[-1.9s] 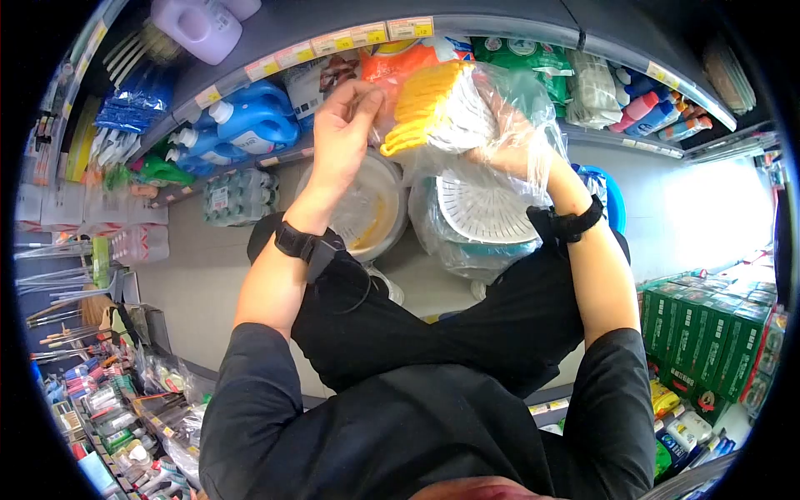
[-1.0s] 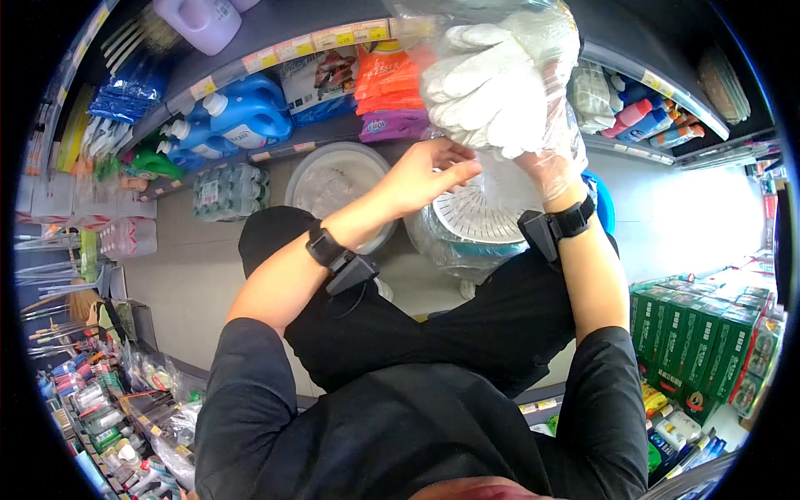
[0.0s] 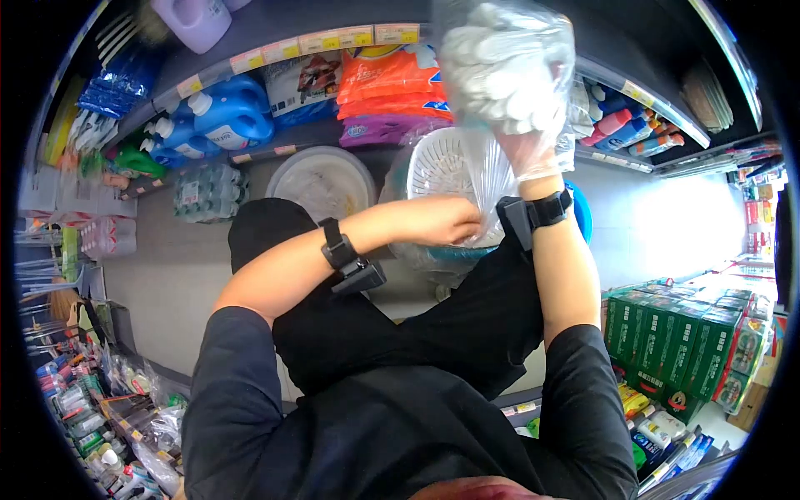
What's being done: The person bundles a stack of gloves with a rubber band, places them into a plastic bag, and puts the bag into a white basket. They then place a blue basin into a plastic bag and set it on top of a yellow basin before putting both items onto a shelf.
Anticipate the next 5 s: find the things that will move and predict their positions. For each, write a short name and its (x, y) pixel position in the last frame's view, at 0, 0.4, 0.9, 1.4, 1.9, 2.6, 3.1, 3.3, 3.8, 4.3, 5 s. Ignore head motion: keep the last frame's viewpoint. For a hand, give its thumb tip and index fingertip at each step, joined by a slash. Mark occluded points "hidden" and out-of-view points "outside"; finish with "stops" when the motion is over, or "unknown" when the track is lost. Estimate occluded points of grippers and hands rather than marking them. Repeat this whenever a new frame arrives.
bundle of white gloves with yellow cuffs: (502, 67) (496, 76) (349, 87) (378, 94) (380, 97) (392, 115) (398, 122) (406, 124) (422, 116) (380, 117) (392, 112)
clear plastic bag: (502, 100) (507, 84) (381, 128) (409, 124) (410, 123) (412, 141) (417, 146) (421, 154) (443, 142) (400, 128) (411, 124)
left hand: (476, 232)/(469, 235) (396, 134)/(397, 111) (302, 86)/(343, 67) (336, 97)/(373, 72) (348, 91)/(387, 69) (318, 86)/(375, 70) (325, 83)/(368, 76) (347, 84)/(393, 89) (386, 90)/(363, 45) (437, 159)/(447, 144) (442, 154)/(439, 144)
right hand: (511, 93)/(521, 65) (537, 73)/(506, 49) (391, 136)/(389, 85) (399, 138)/(432, 74) (424, 137)/(427, 117) (415, 134)/(412, 123) (417, 117)/(434, 87) (389, 163)/(431, 95) (421, 119)/(437, 91) (413, 159)/(415, 134) (411, 153)/(420, 118)

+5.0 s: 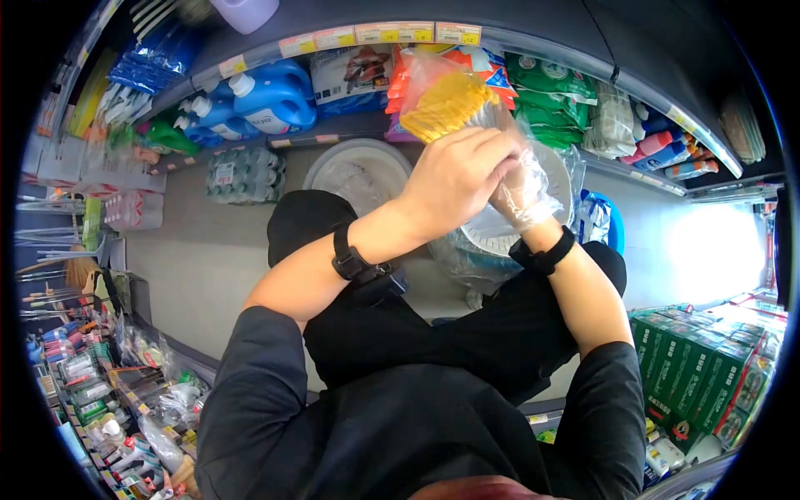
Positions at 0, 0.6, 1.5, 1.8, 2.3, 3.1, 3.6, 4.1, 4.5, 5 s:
bundle of white gloves with yellow cuffs: (455, 115) (538, 108) (542, 115) (540, 111) (526, 118) (472, 133) (489, 153) (493, 164) stops
clear plastic bag: (478, 131) (537, 128) (541, 134) (539, 133) (530, 137) (514, 139) (526, 153) (519, 159) stops
left hand: (512, 168)/(511, 158) (451, 107)/(404, 61) (482, 141)/(498, 103) (474, 110)/(491, 97) (474, 105)/(491, 98) (448, 131)/(475, 129) (451, 125)/(487, 136) (482, 169)/(493, 148) (490, 169)/(503, 151) (490, 172)/(500, 148)
right hand: (471, 160)/(483, 125) (612, 90)/(553, 69) (616, 97)/(554, 76) (600, 89)/(544, 71) (590, 93)/(531, 82) (524, 127)/(540, 69) (556, 127)/(556, 115) (537, 126)/(536, 98) (542, 119)/(551, 113) (535, 116)/(537, 81)

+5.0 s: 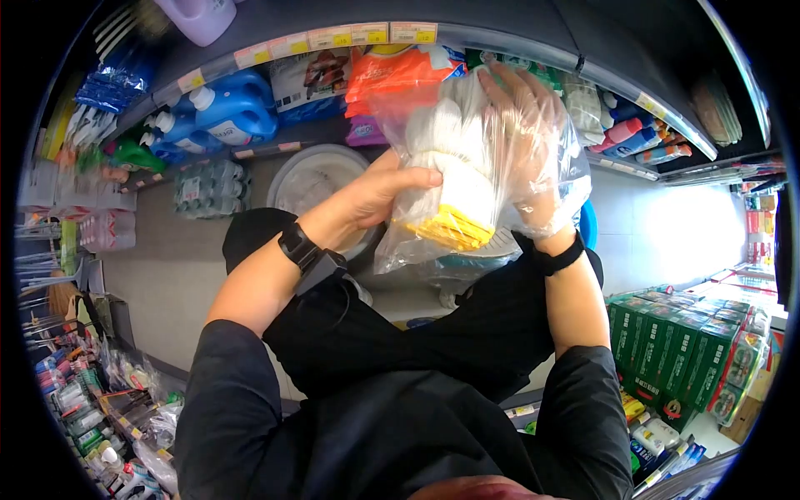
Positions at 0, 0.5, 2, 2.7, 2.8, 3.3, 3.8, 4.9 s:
bundle of white gloves with yellow cuffs: (450, 172) (459, 172) (327, 131) (423, 134) (422, 127) (451, 137) (425, 120) (409, 182)
clear plastic bag: (475, 166) (480, 167) (354, 131) (423, 138) (422, 131) (451, 137) (435, 115) (397, 183)
left hand: (443, 177)/(456, 148) (465, 166)/(464, 149) (285, 100)/(343, 95) (390, 130)/(438, 138) (375, 121)/(435, 129) (412, 129)/(446, 142) (421, 172)/(442, 143) (375, 142)/(418, 167)
right hand: (490, 113)/(490, 78) (460, 133)/(469, 88) (495, 122)/(491, 112) (501, 87)/(440, 81) (496, 90)/(436, 84) (540, 86)/(473, 72) (578, 78)/(543, 53) (457, 198)/(444, 137)

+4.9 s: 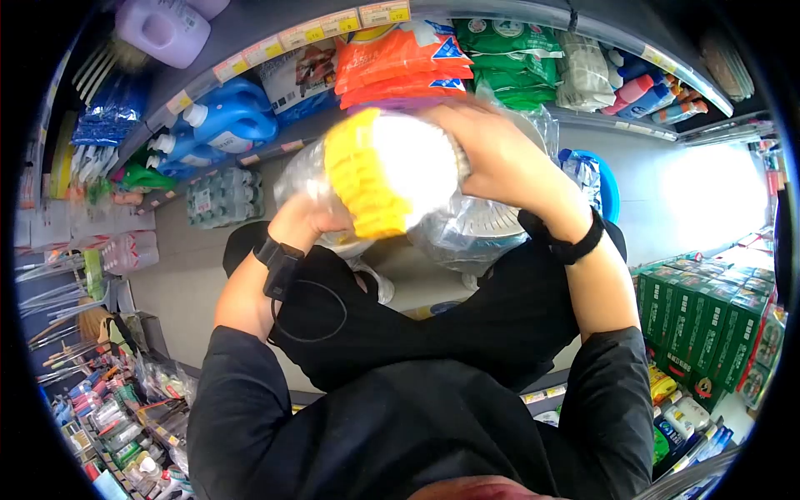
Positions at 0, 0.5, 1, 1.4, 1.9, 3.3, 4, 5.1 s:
bundle of white gloves with yellow cuffs: (394, 169) (411, 139) (386, 120) (355, 95) (359, 93) (318, 81) (346, 77) (429, 160)
clear plastic bag: (381, 172) (428, 170) (419, 160) (400, 108) (418, 83) (366, 88) (357, 84) (426, 169)
left hand: (355, 132)/(406, 152) (363, 112)/(397, 103) (350, 99)/(376, 96) (320, 83)/(345, 72) (328, 85)/(344, 74) (293, 79)/(312, 61) (330, 84)/(342, 71) (374, 153)/(374, 118)
right hand: (446, 180)/(420, 116) (432, 168)/(425, 121) (453, 164)/(437, 119) (503, 63)/(496, 46) (549, 40)/(543, 37) (502, 54)/(503, 62) (396, 135)/(410, 116) (441, 96)/(421, 97)

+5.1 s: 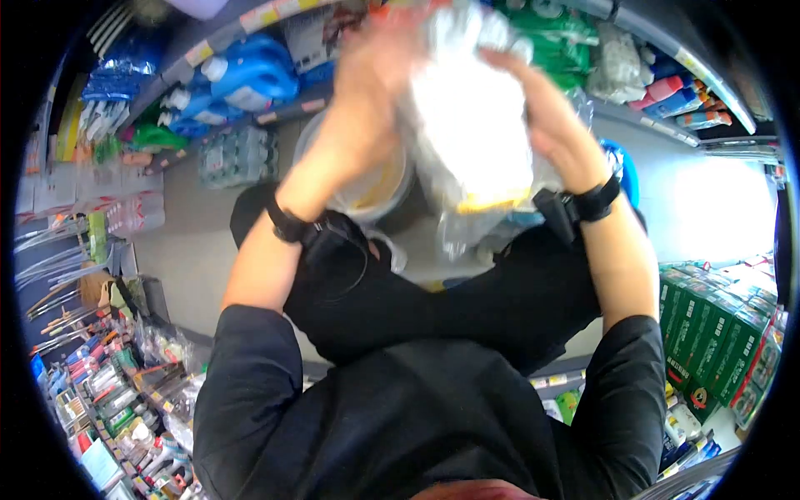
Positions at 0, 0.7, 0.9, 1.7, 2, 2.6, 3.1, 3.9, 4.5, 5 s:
bundle of white gloves with yellow cuffs: (472, 119) (428, 139) (432, 140) (358, 152) (360, 158) (354, 149) (352, 172) (354, 180) (359, 186) (365, 182)
clear plastic bag: (469, 127) (428, 146) (431, 147) (358, 156) (358, 160) (353, 158) (351, 172) (350, 175) (352, 171) (357, 174)
left hand: (416, 104)/(425, 65) (395, 96)/(386, 40) (394, 108)/(403, 54) (357, 122)/(350, 120) (352, 121)/(347, 135) (346, 127)/(349, 129) (339, 171)/(326, 170) (340, 188)/(365, 167) (358, 177)/(379, 162) (343, 195)/(374, 154)
right hand: (492, 55)/(468, 56) (424, 84)/(415, 35) (425, 95)/(414, 47) (501, 82)/(498, 63) (502, 80)/(501, 58) (500, 81)/(501, 69) (487, 90)/(491, 83) (488, 103)/(495, 102) (486, 108)/(493, 103) (480, 114)/(487, 108)

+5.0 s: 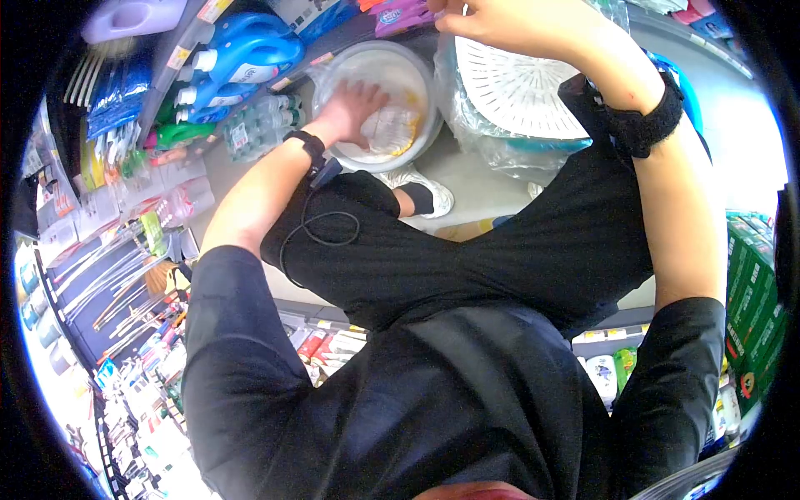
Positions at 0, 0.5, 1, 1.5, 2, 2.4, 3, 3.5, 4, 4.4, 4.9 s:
bundle of white gloves with yellow cuffs: (388, 125) (385, 122) (385, 127) (383, 122) (373, 108) stops
clear plastic bag: (375, 119) (373, 110) (377, 124) (370, 115) (352, 99) stops
white slotted plastic basket: (522, 75) (522, 75) (522, 75) (522, 75) (522, 75) (522, 75) (522, 75) (522, 75) (538, 56) stops
left hand: (361, 144)/(385, 95) (362, 120)/(385, 87) (382, 99)/(386, 74) (396, 117)/(398, 94) (434, 22)/(437, 22) unknown
right hand: (449, 21)/(465, 13) (454, 27)/(470, 21) (456, 36)/(462, 30) outside outside (606, 11)/outside outside outside (601, 44)/(626, 57) (613, 52)/(621, 56) (618, 37)/(625, 35)

